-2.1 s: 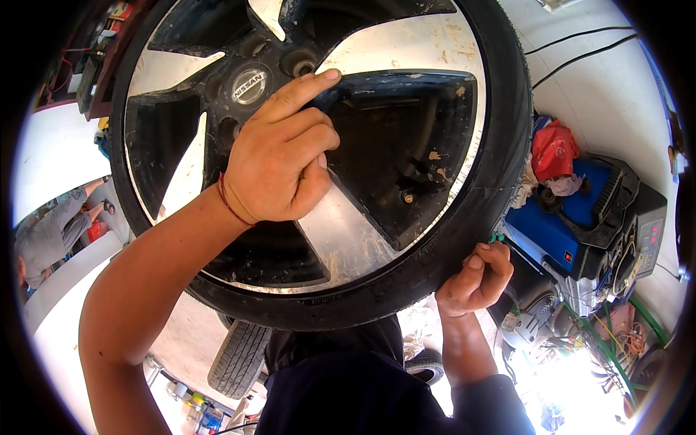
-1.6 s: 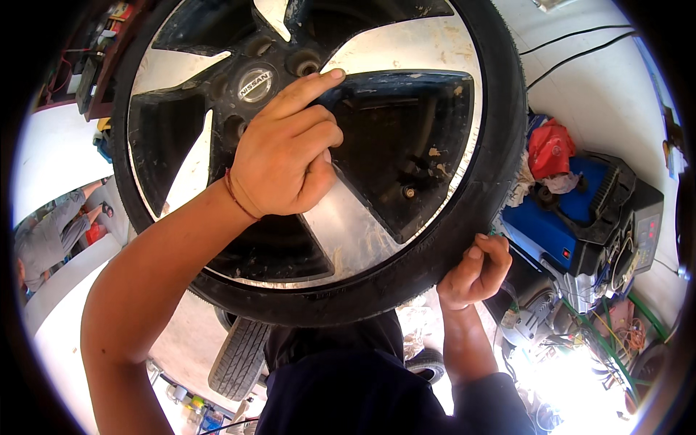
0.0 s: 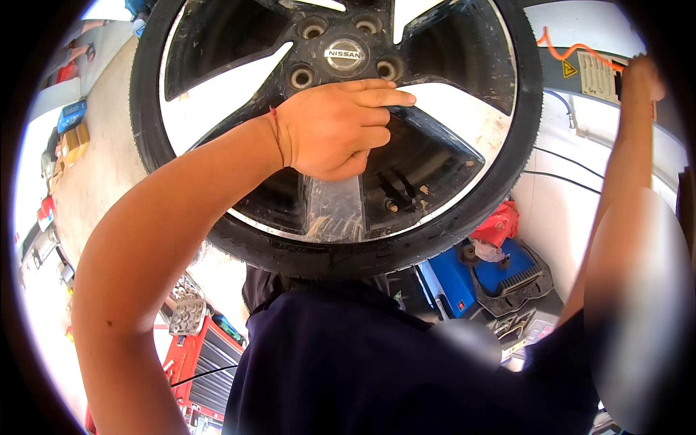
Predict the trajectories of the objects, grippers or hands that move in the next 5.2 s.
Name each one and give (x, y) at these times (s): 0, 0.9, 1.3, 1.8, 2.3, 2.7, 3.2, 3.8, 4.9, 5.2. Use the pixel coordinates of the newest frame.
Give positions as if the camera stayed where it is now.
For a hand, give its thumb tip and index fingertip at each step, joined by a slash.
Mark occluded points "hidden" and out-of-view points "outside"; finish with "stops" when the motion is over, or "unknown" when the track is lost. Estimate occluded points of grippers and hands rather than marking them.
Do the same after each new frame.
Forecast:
digital tire inflator gun with black hose: (631, 85) (644, 319) (653, 263) (614, 199) (615, 192) (594, 139) (585, 144) (580, 123) (572, 73) (582, 62)
orange coiled air hose: (565, 50) (582, 228) (576, 228) (553, 215) (559, 218) (561, 241) (558, 239) hidden hidden hidden
left hand: (360, 143)/(362, 140) (470, 94)/(439, 61) (412, 223)/(413, 181) (377, 212)/(374, 194) (390, 198)/(382, 187) (379, 197)/(371, 190) (373, 196)/(366, 188) (374, 196)/(368, 186) (383, 201)/(374, 193) (389, 204)/(382, 198)

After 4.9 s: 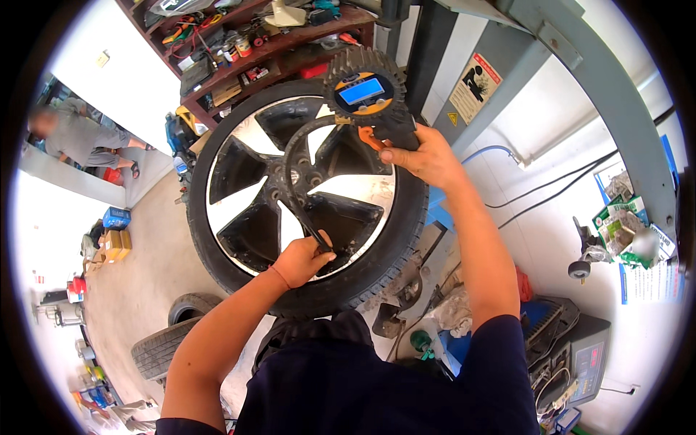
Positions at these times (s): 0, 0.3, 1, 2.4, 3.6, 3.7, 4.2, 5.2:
digital tire inflator gun with black hose: (386, 122) (388, 111) (382, 101) stops
right hand: (379, 156)/(382, 139) (389, 149)/(391, 138) (385, 127)/(383, 125) (391, 134)/(386, 125) stops

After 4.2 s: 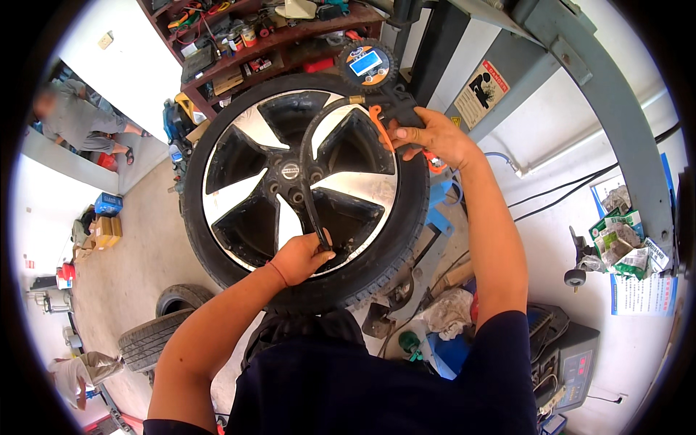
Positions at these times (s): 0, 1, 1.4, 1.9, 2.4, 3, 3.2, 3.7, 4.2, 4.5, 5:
digital tire inflator gun with black hose: (393, 104) (392, 103) (392, 103) (388, 100) (387, 99) (381, 96) (438, 69) (217, 155) (175, 43) (149, 70) (152, 59)
orange coiled air hose: (436, 166) (435, 167) (436, 166) (434, 164) (433, 164) (433, 161) (432, 159) (387, 118) (279, 47) (275, 69) (281, 58)
left hand: (331, 257)/(325, 249) (332, 254)/(326, 249) (332, 255)/(326, 248) (334, 255)/(327, 247) (333, 255)/(326, 248) (331, 245)/(324, 238) (291, 194)/(287, 180) (205, 176)/(245, 109) (145, 42)/(165, 30) (153, 65)/(170, 62) (149, 53)/(166, 59)
right hand: (395, 132)/(392, 126) (395, 132)/(392, 127) (395, 132)/(393, 127) (393, 131)/(394, 127) (393, 130)/(391, 119) (394, 128)/(393, 119) (435, 110)/(433, 102) (326, 156)/(321, 134) (257, 70)/(279, 56) (219, 99)/(233, 82) (217, 86)/(231, 72)

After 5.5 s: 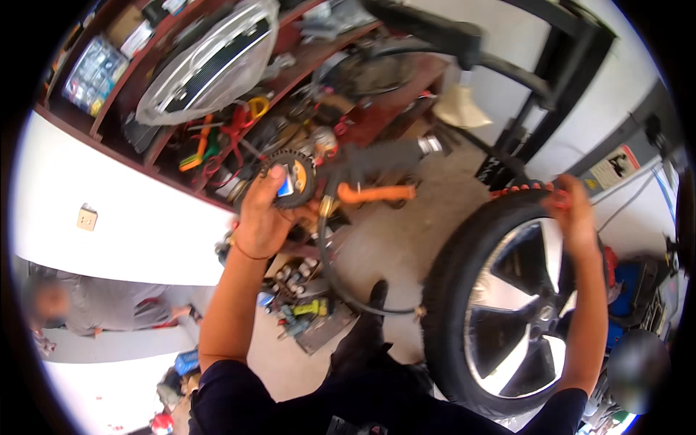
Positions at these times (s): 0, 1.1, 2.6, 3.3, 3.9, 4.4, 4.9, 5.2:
Nissan alloy wheel with black tire: (527, 310) (527, 310) (527, 310) (527, 310) (530, 310) (526, 289) (524, 280) (524, 295)
digital tire inflator gun with black hose: (348, 166) (334, 86) (369, 105) hidden hidden hidden hidden hidden
orange coiled air hose: (524, 189) (499, 168) (489, 186) (515, 199) (534, 170) hidden hidden hidden
left hand: (279, 172)/(306, 178) (318, 83)/(330, 85) (485, 177)/(481, 176) (541, 180)/(539, 176) (525, 185)/(519, 190) (474, 216)/(459, 186) (472, 221)/(447, 193) (465, 228)/(442, 199)
right hand: (554, 204)/(560, 185) (523, 203)/(531, 198) (504, 255)/(520, 241) (469, 360)/(475, 355) (468, 355)/(474, 351) (522, 392)/(534, 389) stops

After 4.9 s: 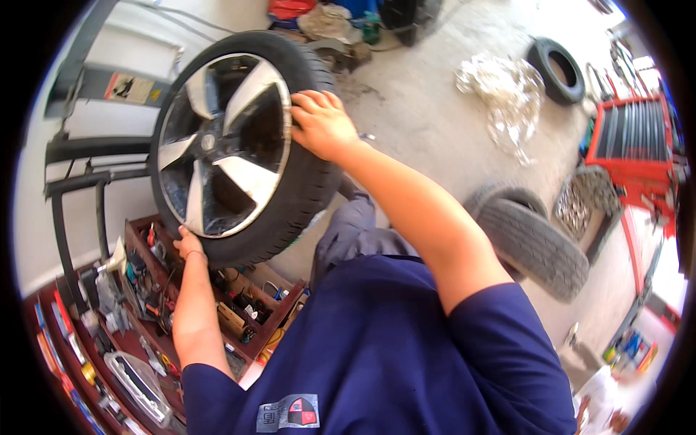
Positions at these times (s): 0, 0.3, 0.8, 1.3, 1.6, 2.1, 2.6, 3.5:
Nissan alloy wheel with black tire: (223, 147) (231, 145) (233, 145) (227, 150) (230, 155) (243, 144) (239, 144) (230, 144)
blue-edged tool tray lid: hidden hidden hidden hidden (352, 126) (326, 109) (326, 109) hidden
left hand: (183, 220)/(177, 238) (185, 227)/(178, 244) (190, 229)/(183, 243) (189, 238)/(178, 246) (228, 184)/(207, 195) (238, 197)/(212, 196) unknown
right hand: (298, 127)/(296, 109) (304, 126)/(297, 109) (319, 123)/(307, 112) (337, 100)/(331, 90) (362, 102)/(366, 104) (318, 117)/(319, 114) (321, 116)/(319, 116) (260, 53)/(250, 53)

